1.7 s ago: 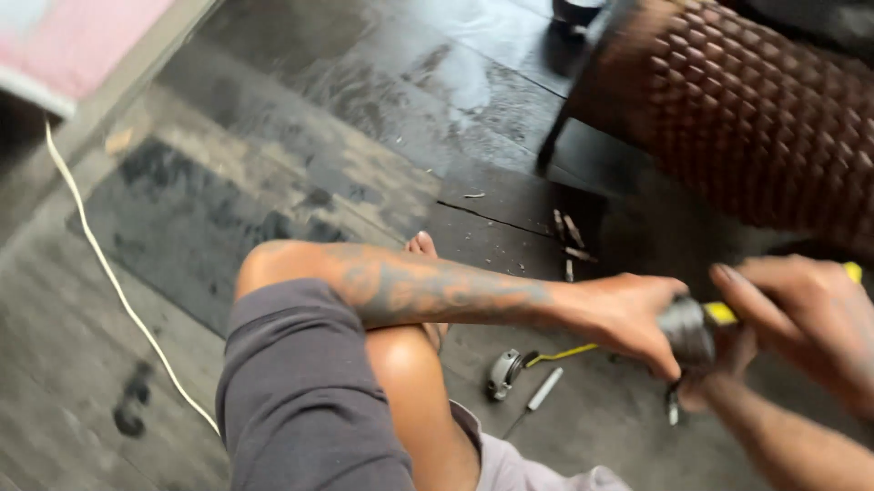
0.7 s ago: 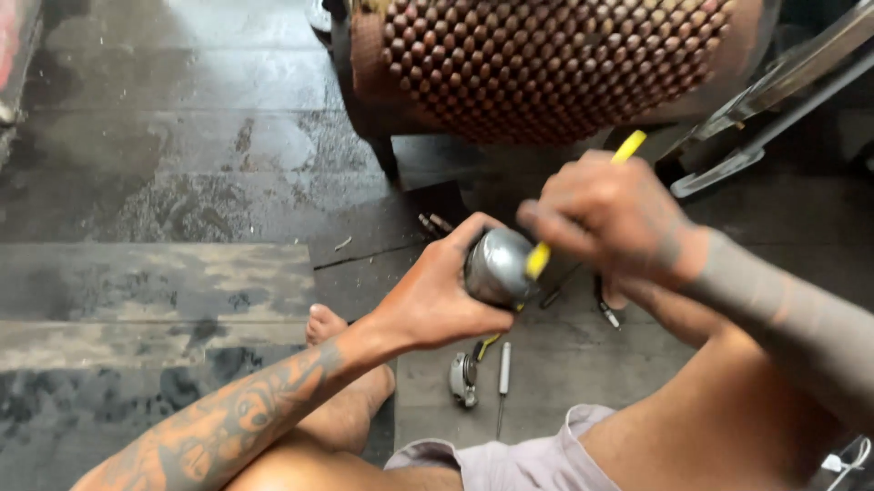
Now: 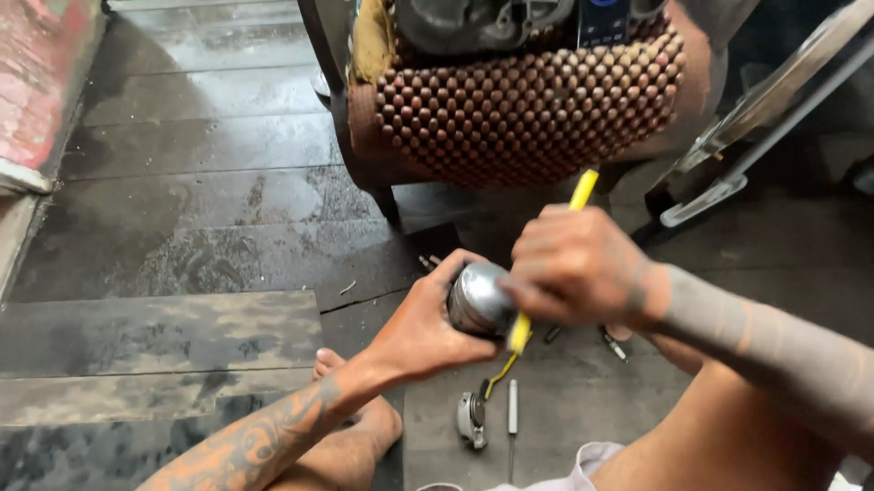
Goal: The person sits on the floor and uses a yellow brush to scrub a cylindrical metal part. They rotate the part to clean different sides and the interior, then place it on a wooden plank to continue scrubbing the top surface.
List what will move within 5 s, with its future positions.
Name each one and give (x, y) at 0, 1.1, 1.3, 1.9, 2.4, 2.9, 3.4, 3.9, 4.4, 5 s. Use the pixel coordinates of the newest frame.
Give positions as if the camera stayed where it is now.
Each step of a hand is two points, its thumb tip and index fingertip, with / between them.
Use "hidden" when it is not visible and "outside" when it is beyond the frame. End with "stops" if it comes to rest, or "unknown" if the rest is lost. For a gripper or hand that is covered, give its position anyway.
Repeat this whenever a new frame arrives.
cylindrical metal piston: (479, 299) (458, 287) (464, 301) (477, 310) (471, 310) (468, 308) (474, 305) (478, 317) (481, 308) (475, 312)
large yellow wire brush: (553, 262) (556, 213) (544, 218) (539, 225) (529, 227) (530, 228) (538, 235) (533, 249) (560, 206) (540, 245)
left hand: (495, 346)/(495, 277) (475, 333)/(470, 258) (473, 337)/(477, 263) (473, 343)/(488, 280) (474, 351)/(478, 288) (465, 346)/(474, 288) (478, 340)/(474, 278) (474, 332)/(481, 287) (472, 331)/(478, 282) (461, 329)/(481, 282)
right hand: (497, 273)/(542, 287) (489, 232)/(534, 253) (485, 230)/(529, 248) (471, 246)/(516, 264) (467, 256)/(507, 271) (465, 263)/(511, 274) (481, 250)/(528, 259) (481, 265)/(529, 270) (495, 227)/(548, 239) (483, 272)/(529, 277)

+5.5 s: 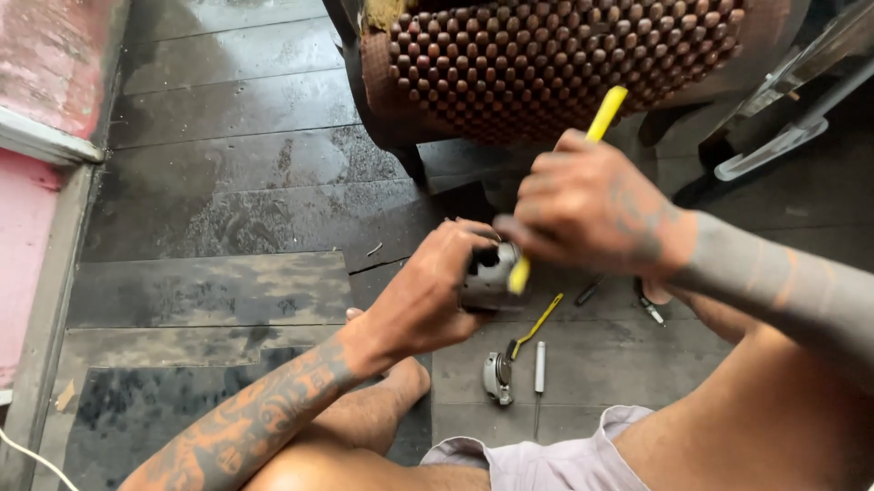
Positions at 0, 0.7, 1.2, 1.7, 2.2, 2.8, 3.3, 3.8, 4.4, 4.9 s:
large yellow wire brush: (567, 190) (578, 168) (581, 172) (583, 180) (573, 190) (561, 204) (569, 196) (567, 209) (575, 174) (555, 220)
left hand: (499, 299)/(493, 245) (497, 298)/(495, 248) (496, 289)/(500, 263) (499, 297)/(496, 256) (498, 301)/(495, 264) (498, 304)/(492, 255) stops
right hand: (495, 224)/(551, 231) (502, 212)/(557, 221) (508, 214)/(563, 223) (500, 221)/(561, 232) (500, 229)/(560, 233) (502, 234)/(556, 239) (503, 225)/(564, 230) (504, 249)/(555, 250) (502, 222)/(560, 228) (501, 250)/(545, 252)

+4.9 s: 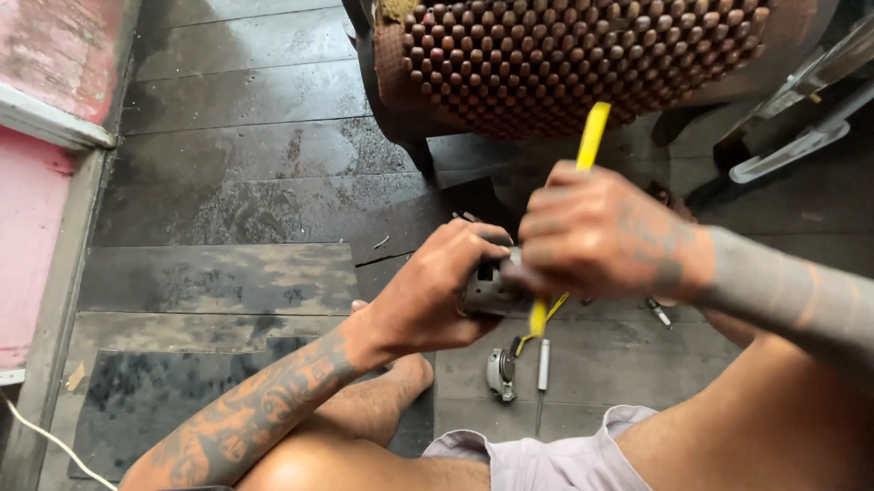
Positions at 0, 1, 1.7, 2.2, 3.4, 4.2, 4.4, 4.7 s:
cylindrical metal piston: (497, 284) (486, 273) (481, 275) (478, 275) (467, 276) (472, 283) stops
large yellow wire brush: (569, 220) (634, 125) (622, 212) (614, 227) (610, 248) (613, 246) (622, 242) (627, 236)
left hand: (502, 303)/(503, 255) (496, 301)/(480, 252) (486, 299)/(478, 246) (482, 306)/(472, 243) (480, 313)/(462, 248) (484, 324)/(463, 249) (482, 320)/(465, 248) (487, 327)/(467, 252)
right hand: (513, 249)/(558, 252) (578, 125)/(621, 149) (569, 238)/(546, 221) (575, 234)/(547, 222) (562, 273)/(533, 255) (560, 265)/(542, 242) (567, 258)/(547, 244) (570, 258)/(553, 248)

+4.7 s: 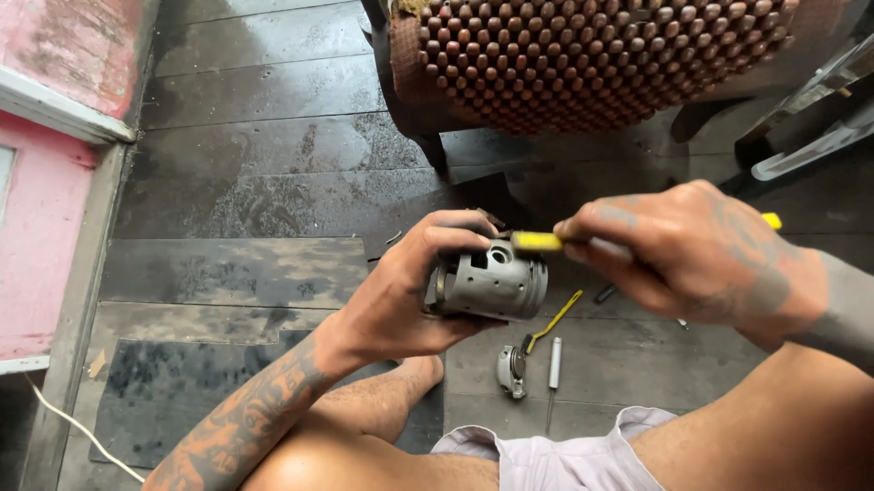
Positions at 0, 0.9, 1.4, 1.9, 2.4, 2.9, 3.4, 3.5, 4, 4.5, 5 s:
cylindrical metal piston: (489, 280) (485, 270) (483, 277) (475, 267) (465, 262) (476, 270) (480, 281) stops
large yellow wire brush: (646, 232) (636, 254) (635, 250) (628, 250) (627, 215) (622, 229) (626, 240) (628, 230) (632, 243) (633, 223) (632, 221)
left hand: (501, 323)/(483, 246) (498, 314)/(478, 236) (496, 316)/(476, 241) (491, 312)/(467, 234) (480, 307)/(448, 229) (482, 307)/(461, 247) (486, 315)/(467, 252) stops
right hand: (587, 253)/(570, 244) (577, 266)/(562, 260) (564, 264)/(564, 258) (569, 261)/(563, 263) (582, 205)/(573, 194) (565, 256)/(545, 242) (566, 258)/(554, 241) (567, 259)/(554, 240) (570, 261)/(558, 244) (574, 252)/(557, 239) (571, 247)/(559, 239)

